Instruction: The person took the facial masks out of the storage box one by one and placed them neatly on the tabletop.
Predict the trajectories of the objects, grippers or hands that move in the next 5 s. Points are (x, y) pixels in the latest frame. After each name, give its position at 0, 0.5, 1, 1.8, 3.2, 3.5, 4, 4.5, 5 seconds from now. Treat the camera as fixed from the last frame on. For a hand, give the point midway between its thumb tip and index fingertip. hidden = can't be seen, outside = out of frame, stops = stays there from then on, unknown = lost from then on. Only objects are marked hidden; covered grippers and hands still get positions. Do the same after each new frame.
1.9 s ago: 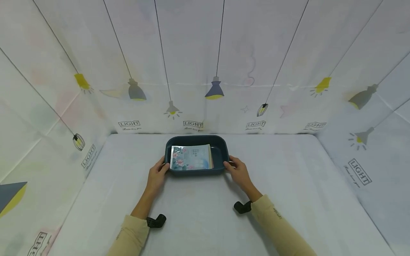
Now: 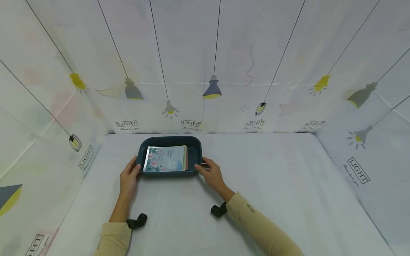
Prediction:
right hand: (203, 160) (205, 161) (207, 158) (203, 147) (185, 161) (184, 157) (181, 158) (182, 155) (187, 153)

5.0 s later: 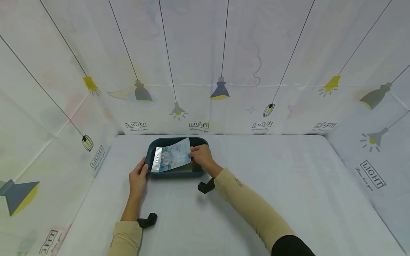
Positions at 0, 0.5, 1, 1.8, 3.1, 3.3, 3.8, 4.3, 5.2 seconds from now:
blue floral mask packet: (176, 155) (182, 154) (190, 149) (206, 144) (230, 146) (230, 147) (230, 150) stops
right hand: (194, 154) (201, 151) (210, 146) (227, 142) (250, 145) (250, 146) (250, 149) (250, 151) (250, 153)

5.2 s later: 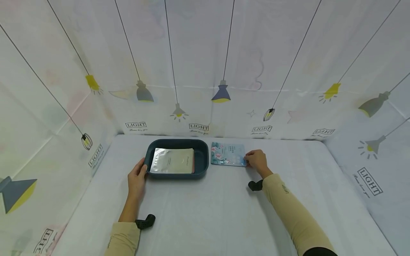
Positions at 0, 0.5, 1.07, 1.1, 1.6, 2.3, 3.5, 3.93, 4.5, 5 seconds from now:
right hand: (250, 156) (249, 153) (241, 149) (241, 148) (230, 143) (211, 145) (195, 161) (193, 161) (193, 156) (194, 154)

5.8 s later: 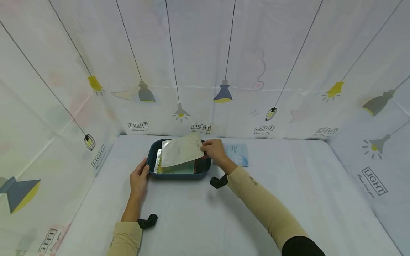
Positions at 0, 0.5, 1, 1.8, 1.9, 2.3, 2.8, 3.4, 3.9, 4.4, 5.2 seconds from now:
cream mask packet: (183, 151) (195, 146) (216, 138) (235, 137) (238, 137) (245, 137) (257, 137) (265, 145) (269, 150) (270, 153) (268, 156)
right hand: (206, 147) (218, 143) (239, 137) (259, 137) (261, 136) (268, 136) (280, 137) (286, 146) (291, 151) (291, 154) (290, 158)

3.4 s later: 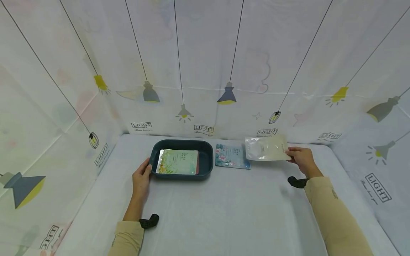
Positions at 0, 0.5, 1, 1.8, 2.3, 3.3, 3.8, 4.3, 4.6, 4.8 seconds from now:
cream mask packet: (268, 148) (271, 153) (273, 156) (270, 159) stops
right hand: (289, 149) (294, 155) (294, 157) (292, 161) (293, 163) (276, 151) (261, 147) (242, 143) (233, 142) (227, 143)

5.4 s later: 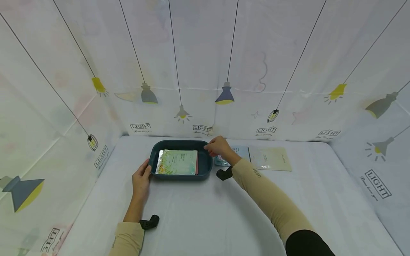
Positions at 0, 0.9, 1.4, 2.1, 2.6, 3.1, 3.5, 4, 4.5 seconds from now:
green floral mask packet: (177, 162) (177, 162) (174, 163) (171, 161) (172, 159) (178, 157) (179, 150) (184, 144) (193, 142)
right hand: (210, 147) (199, 159) (196, 159) (191, 157) (192, 155) (197, 151) (199, 146) (204, 140) (215, 138)

